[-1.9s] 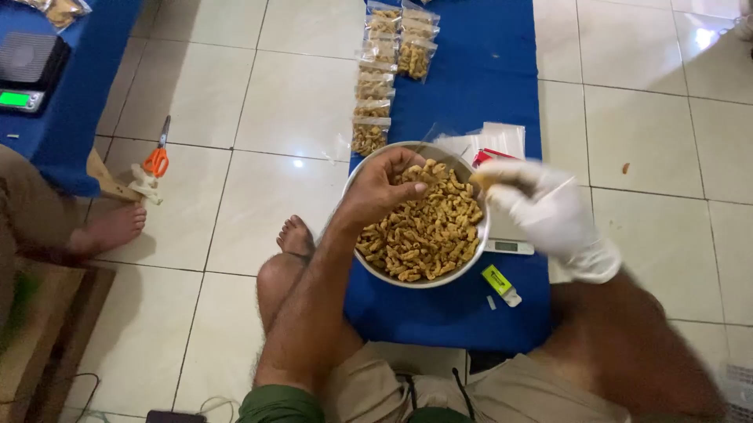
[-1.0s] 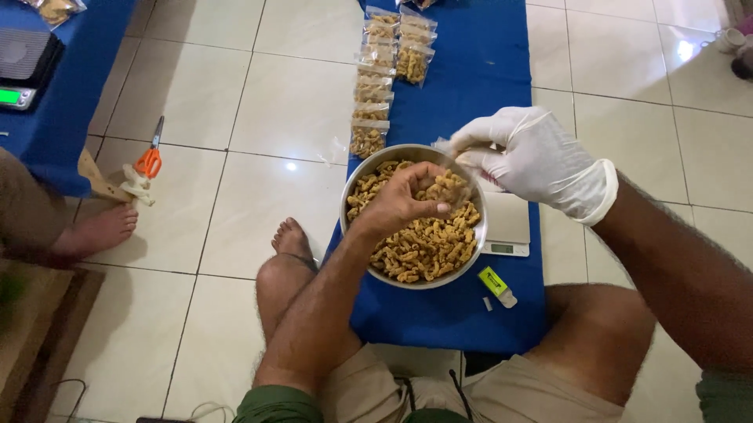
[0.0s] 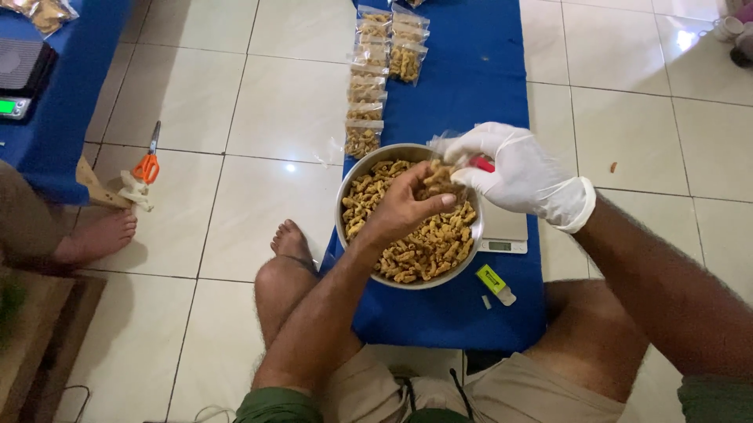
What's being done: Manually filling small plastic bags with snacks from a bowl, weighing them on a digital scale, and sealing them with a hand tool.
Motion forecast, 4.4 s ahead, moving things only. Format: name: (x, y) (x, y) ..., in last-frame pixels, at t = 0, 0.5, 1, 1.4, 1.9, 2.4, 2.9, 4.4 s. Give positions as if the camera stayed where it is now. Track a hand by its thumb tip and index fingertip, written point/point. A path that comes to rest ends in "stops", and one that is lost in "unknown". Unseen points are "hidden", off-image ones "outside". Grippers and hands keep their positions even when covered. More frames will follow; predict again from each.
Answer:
small clear bag of snacks: (440, 179) (437, 182) (444, 190) (446, 193) (454, 190) (459, 192) (463, 199) (496, 202)
left hand: (450, 195)/(450, 179) (453, 191)/(451, 181) (455, 199)/(456, 196) (442, 178)/(455, 183) (451, 180)/(454, 179) (460, 187)/(457, 188) (465, 181)/(465, 187) (431, 168)/(437, 175)
right hand: (460, 176)/(451, 165) (452, 175)/(441, 168) (474, 177)/(455, 175) (469, 179)/(459, 169) (462, 174)/(465, 139) (470, 184)/(472, 162) (470, 179)/(476, 159) (505, 185)/(506, 178)

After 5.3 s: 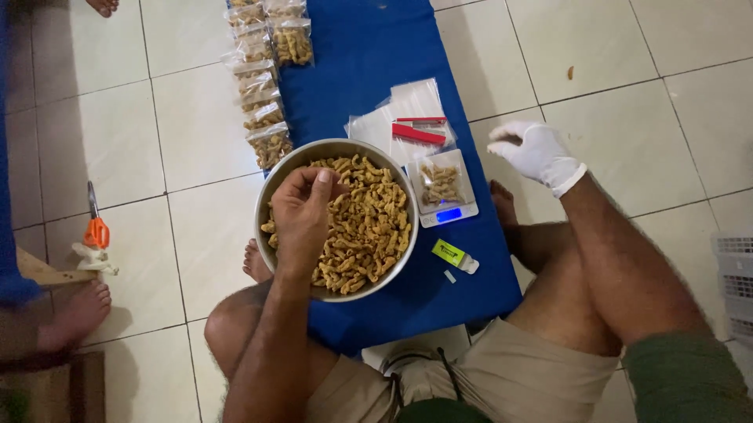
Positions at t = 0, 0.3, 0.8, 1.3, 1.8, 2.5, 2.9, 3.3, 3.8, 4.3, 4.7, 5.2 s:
small clear bag of snacks: (440, 183) (440, 183) (440, 183) (440, 183) (440, 183) (414, 164) (395, 203) (388, 207) (378, 204) (366, 190) (333, 187) (366, 187)
left hand: (320, 171)/(331, 176) (321, 172)/(334, 176) (321, 173)/(333, 178) (324, 175)/(338, 180) (328, 175)/(341, 182) (402, 202)/(364, 163) (410, 224)/(403, 194) (403, 220)/(391, 189) (396, 219)/(380, 183) (377, 209)/(367, 187) (351, 194)/(331, 191) (356, 181)/(357, 178)
right hand: (493, 150)/(491, 138) (495, 150)/(503, 152) (479, 145)/(482, 146) (455, 144)/(452, 126) (445, 141)/(438, 132) (436, 163)/(430, 159) (394, 197)/(390, 196) (394, 206)/(384, 200) (384, 203)/(376, 199) (380, 160)/(377, 152) (376, 196)/(378, 164) (380, 184)/(376, 171)

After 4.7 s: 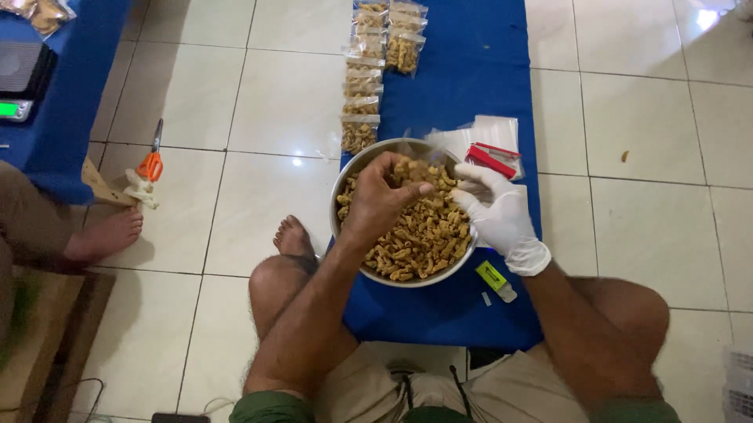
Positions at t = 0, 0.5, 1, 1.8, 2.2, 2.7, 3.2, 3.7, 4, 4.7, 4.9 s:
small clear bag of snacks: (412, 172) (439, 181) (400, 157) (404, 161) (433, 180) (431, 178) (474, 184) (504, 196) (497, 197) stops
golden snack piece: hidden hidden hidden (433, 195) (491, 125) hidden hidden hidden hidden hidden hidden
left hand: (431, 181)/(411, 174) (435, 172)/(435, 171) (382, 144)/(385, 139) (412, 180)/(397, 147) (434, 199)/(429, 168) (435, 198)/(430, 169) (456, 199)/(445, 166) (441, 189)/(432, 161) (436, 184)/(427, 157) (426, 179)/(416, 153) (426, 177)/(418, 154)
right hand: (447, 191)/(456, 164) (456, 182)/(454, 169) (437, 222)/(432, 218) (437, 200)/(434, 189) (493, 132)/(494, 110) (466, 150)/(453, 137) (497, 172)/(491, 167) (519, 170)/(515, 169) (505, 174)/(504, 166) (534, 163)/(532, 155) (532, 161)/(529, 155)

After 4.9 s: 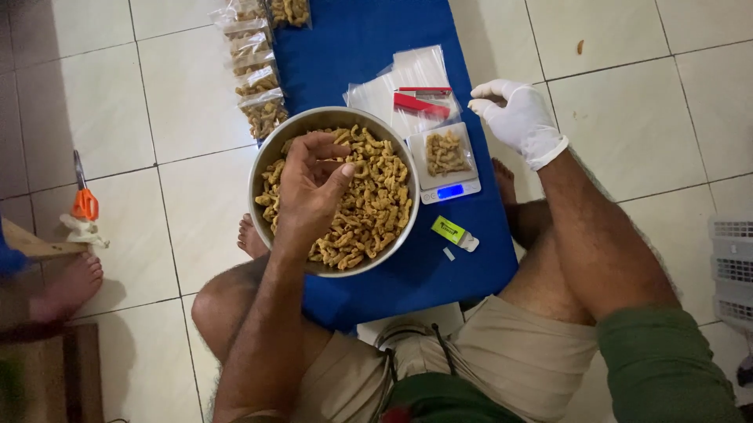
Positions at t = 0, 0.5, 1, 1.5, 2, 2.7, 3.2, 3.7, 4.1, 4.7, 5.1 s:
small clear bag of snacks: (446, 152) (446, 152) (450, 152) (383, 177) (386, 175) (384, 173) (383, 178) (378, 178) (382, 176) (390, 193) (386, 184)
left hand: (348, 162)/(333, 137) (349, 163)/(333, 139) (354, 163)/(342, 140) (410, 198)/(389, 150) (367, 156)/(384, 156) (356, 150)/(378, 150) (346, 155)/(358, 152) (363, 159)/(351, 136) (350, 152)/(355, 153) (371, 160)/(375, 163) (367, 157)/(376, 162)
right hand: (476, 102)/(472, 95) (444, 112)/(442, 93) (456, 115)/(454, 117) (386, 158)/(388, 153) (395, 156)/(394, 149) (387, 150)/(385, 130) (394, 152)/(391, 141) (390, 158)/(391, 132) (392, 142)/(389, 137) (386, 153)/(384, 146) (393, 162)/(389, 132)

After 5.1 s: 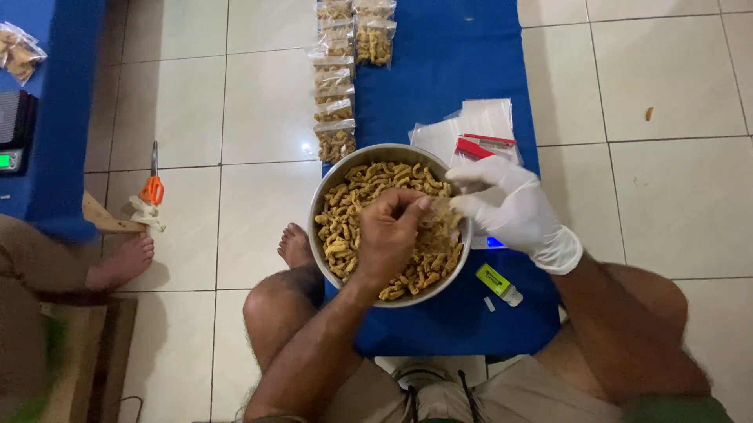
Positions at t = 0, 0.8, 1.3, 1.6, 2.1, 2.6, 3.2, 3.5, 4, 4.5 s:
small clear bag of snacks: (437, 223) (443, 233) (442, 237) (437, 234) (435, 223) (444, 225) (434, 211) (427, 206) (429, 204) (428, 211)
red stapler: (485, 147) (485, 147) (485, 147) (485, 147) (485, 147) (485, 147) (482, 146) (483, 151) (498, 126) (472, 163)
left hand: (422, 196)/(429, 201) (430, 201)/(437, 196) (421, 196)/(440, 209) (420, 193)/(429, 208) (414, 190)/(429, 198) (435, 203)/(439, 200) (408, 186)/(419, 189) (402, 182)/(413, 186) (401, 180)/(411, 185) (409, 186)/(418, 188)
right hand: (447, 205)/(448, 175) (445, 205)/(440, 199) (456, 196)/(444, 201) (453, 198)/(448, 201) (454, 208)/(449, 179) (455, 207)/(446, 196) (481, 171)/(477, 155) (490, 168)/(495, 142) (499, 130)/(500, 127) (454, 191)/(458, 157)

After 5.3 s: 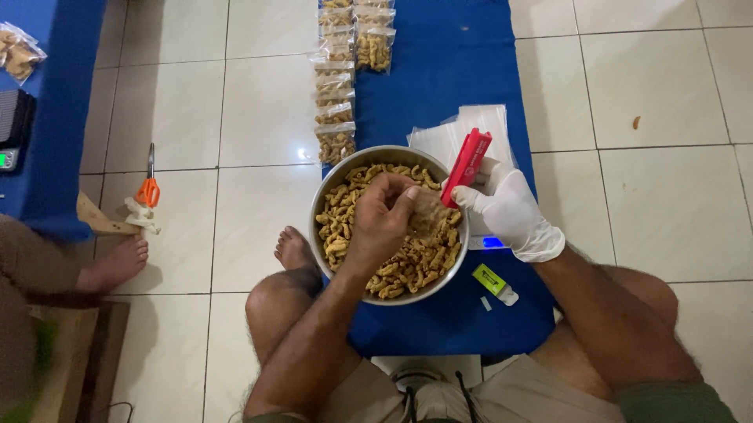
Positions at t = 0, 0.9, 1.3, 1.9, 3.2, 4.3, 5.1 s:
small clear bag of snacks: (431, 213) (438, 225) (436, 225) (419, 203) (369, 58) stops
red stapler: (466, 168) (460, 173) (462, 172) (490, 128) (469, 157) stops
left hand: (410, 187)/(416, 186) (425, 195)/(428, 202) (424, 196)/(431, 202) (386, 179)/(397, 184) (330, 161)/(320, 152) (357, 163)/(349, 152) (363, 165)/(355, 153)
right hand: (449, 189)/(456, 162) (442, 195)/(450, 164) (445, 192)/(450, 167) (479, 152)/(496, 123) (385, 71)/(389, 59) (454, 103)/(456, 96) (461, 127)/(457, 113)

